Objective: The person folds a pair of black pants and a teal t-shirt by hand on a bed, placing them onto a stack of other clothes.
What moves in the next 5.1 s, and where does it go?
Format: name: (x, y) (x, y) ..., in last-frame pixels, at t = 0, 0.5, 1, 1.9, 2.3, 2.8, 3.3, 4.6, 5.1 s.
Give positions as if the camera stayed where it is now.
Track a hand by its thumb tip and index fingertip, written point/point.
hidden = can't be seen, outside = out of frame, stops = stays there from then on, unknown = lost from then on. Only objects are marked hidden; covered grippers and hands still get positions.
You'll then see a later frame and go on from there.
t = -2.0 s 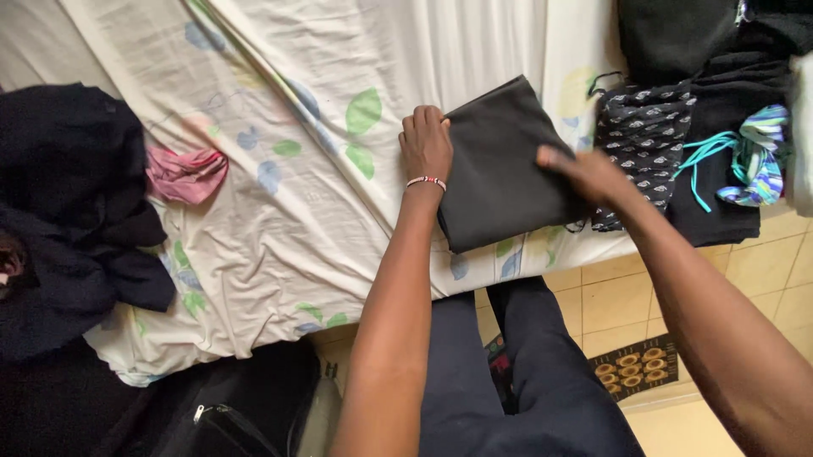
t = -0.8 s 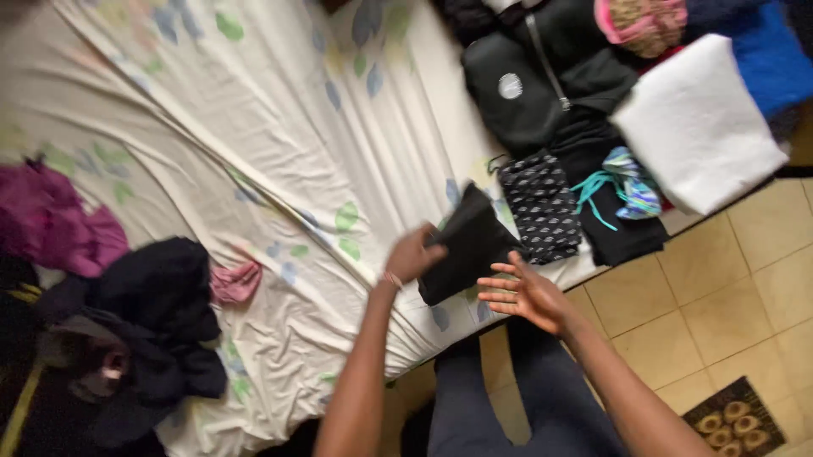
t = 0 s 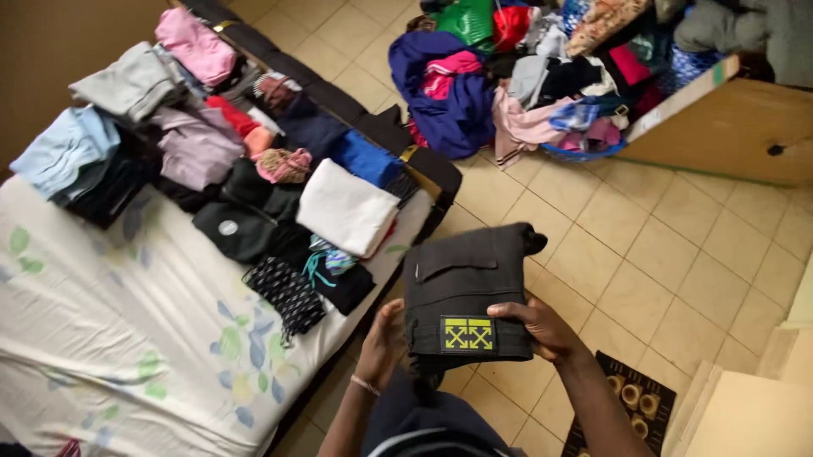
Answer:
black pants with yellow logo patch: (467, 298) (573, 233) (632, 100) outside outside outside outside (161, 86) (190, 154)
left hand: (392, 311)/(409, 305) (530, 232)/(532, 234) (593, 95)/(587, 103) outside outside outside outside (182, 106)/(203, 124) (207, 162)/(216, 170)
right hand: (495, 307)/(487, 294) (610, 229)/(602, 230) (671, 101)/(663, 102) outside outside outside outside (150, 80)/(161, 87) (186, 145)/(193, 150)

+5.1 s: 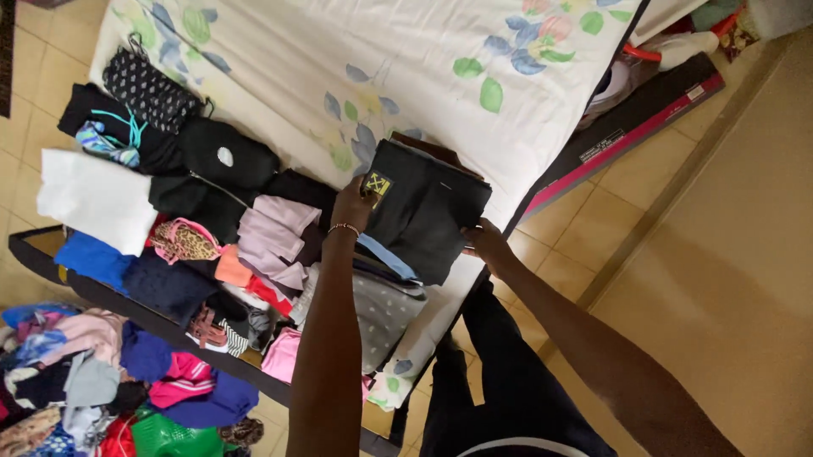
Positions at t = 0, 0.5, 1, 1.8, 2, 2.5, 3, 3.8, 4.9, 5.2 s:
black pants with yellow logo patch: (423, 209) (383, 141) (383, 141) hidden hidden hidden hidden hidden hidden hidden
light grey collared shirt: (109, 314) (109, 314) (109, 314) (109, 314) (109, 314) (109, 314) (109, 314) (109, 314) (88, 273) (100, 240)
left hand: (379, 196)/(370, 183) (424, 243)/(420, 234) (318, 367)/(319, 357) outside outside (146, 412)/(158, 400) (73, 327)/(86, 319) outside (71, 273)/(87, 267) (88, 231)/(104, 231)
right hand: (470, 232)/(467, 224) (492, 213)/(476, 207) (356, 297)/(354, 292) (164, 453)/(177, 443) outside/(167, 453) (146, 374)/(162, 366) (66, 292)/(86, 292) outside (70, 260)/(76, 259) (76, 249)/(80, 246)

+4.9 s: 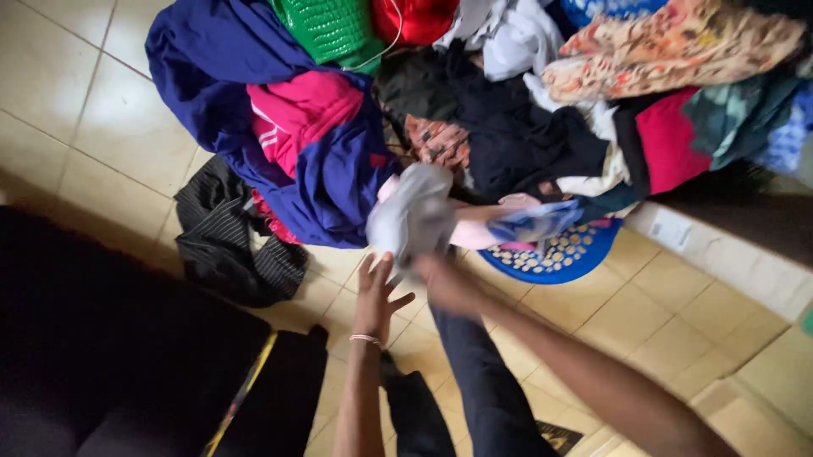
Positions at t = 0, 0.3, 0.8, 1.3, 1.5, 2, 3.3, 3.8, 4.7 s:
light grey collared shirt: (412, 218) (402, 270) (414, 292) (416, 320) (439, 319) (432, 314) (413, 339) (408, 328) (423, 355)
pale pink garment: (480, 226) (480, 226) (469, 204) (414, 264) (404, 251) (387, 251) hidden hidden hidden
bunch of dark navy and charcoal clothes: (521, 137) (521, 137) (521, 137) (521, 137) (521, 137) (486, 176) (363, 224) (381, 208) (410, 231)
white garment: (594, 146) (594, 146) (594, 146) (594, 146) (594, 146) (594, 146) (594, 146) (550, 105) (468, 170)
left hand: (390, 265)/(382, 257) (395, 307)/(383, 295) (424, 334)/(408, 303) (448, 351)/(443, 314) (435, 345)/(425, 322) (434, 330)/(435, 304) (418, 336)/(402, 263) (407, 323)/(383, 273) (420, 348)/(392, 291)
right hand: (414, 269)/(410, 264) (441, 255)/(440, 255) (463, 236)/(465, 224) (443, 311)/(445, 322) (476, 227)/(472, 210) (505, 191)/(509, 179) (435, 308)/(431, 286) (567, 139)/(554, 111) (527, 185)/(527, 174)

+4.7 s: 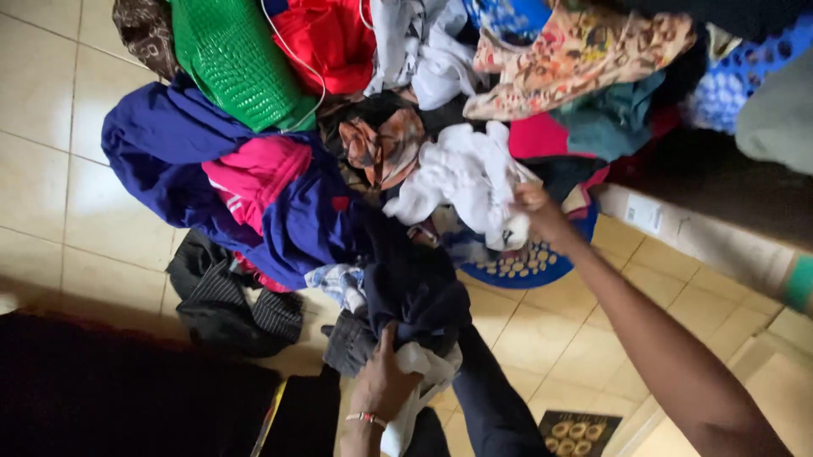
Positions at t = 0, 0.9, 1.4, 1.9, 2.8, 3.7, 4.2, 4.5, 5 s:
teal stegosaurus t-shirt: (610, 117) (646, 151) outside outside outside outside outside outside outside
light grey collared shirt: (423, 381) (433, 387) outside outside outside outside outside stops
bunch of dark navy and charcoal clothes: (406, 292) (421, 301) outside outside outside outside outside stops
crimson and black garment: (546, 142) (559, 182) (532, 387) hidden hidden outside outside stops
white garment: (464, 182) (479, 212) (479, 212) hidden hidden hidden hidden hidden hidden
left hand: (420, 373)/(391, 316) (431, 383)/(401, 328) outside outside outside outside outside outside outside
right hand: (522, 202)/(522, 190) (609, 165)/(615, 150) (618, 389)/(610, 372) outside/(373, 432) outside outside outside outside outside

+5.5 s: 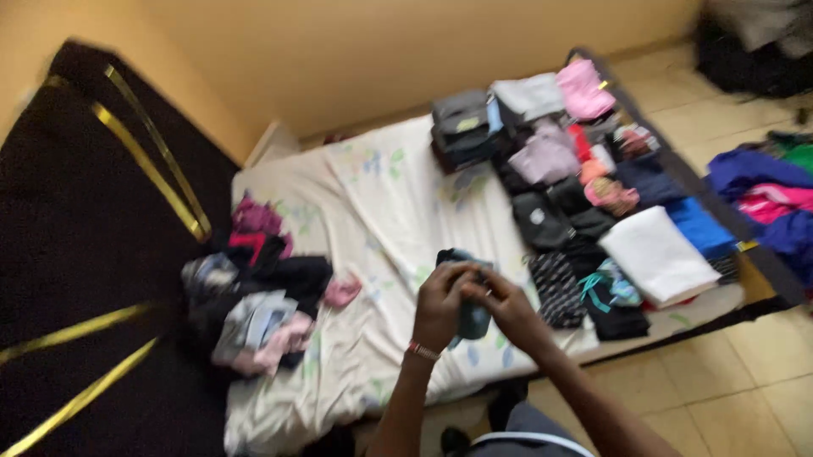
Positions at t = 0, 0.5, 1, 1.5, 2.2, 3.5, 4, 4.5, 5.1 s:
teal stegosaurus t-shirt: (465, 294) (467, 302) (469, 302) (456, 313) (458, 305) (439, 296) (449, 298) (472, 263) (470, 209)
left hand: (467, 274)/(469, 268) (462, 307)/(453, 281) (465, 296)/(455, 282) (389, 271)/(390, 274) (421, 356)/(428, 338) (381, 265)/(372, 262) (379, 323)/(377, 310) (365, 290)/(367, 277) (366, 235)/(369, 230)
right hand: (467, 296)/(463, 279) (490, 265)/(475, 269) (477, 274)/(467, 272) (527, 244)/(526, 243) (517, 228)/(513, 224) (485, 275)/(488, 274) (543, 259)/(532, 251) (577, 218)/(576, 221) (559, 170)/(560, 173)

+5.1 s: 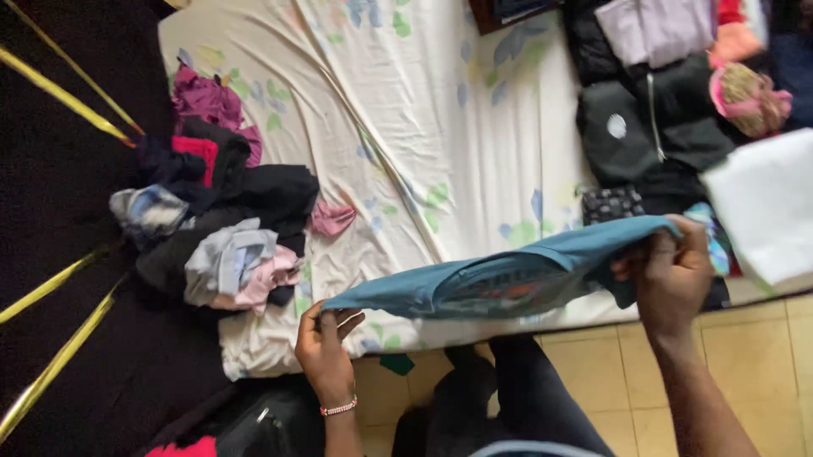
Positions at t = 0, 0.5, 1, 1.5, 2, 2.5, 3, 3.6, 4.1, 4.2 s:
teal stegosaurus t-shirt: (495, 279) (432, 167) (460, 192) (463, 210) (471, 208) (431, 187) (423, 195) (428, 190) (439, 186) (439, 186)
left hand: (326, 311)/(329, 297) (345, 174)/(338, 176) (458, 252)/(449, 259) (454, 273)/(449, 282) (412, 257)/(419, 257) (390, 211)/(394, 208) (384, 200)/(384, 199) (380, 183)/(381, 180) (385, 180)/(389, 180) (387, 174)/(393, 174)
right hand: (661, 222)/(656, 220) (484, 96)/(491, 82) (521, 211)/(536, 211) (541, 230)/(551, 234) (492, 222)/(498, 216) (360, 189)/(364, 182) (367, 190)/(372, 190) (394, 166)/(390, 179) (412, 159)/(413, 161) (432, 158)/(432, 162)

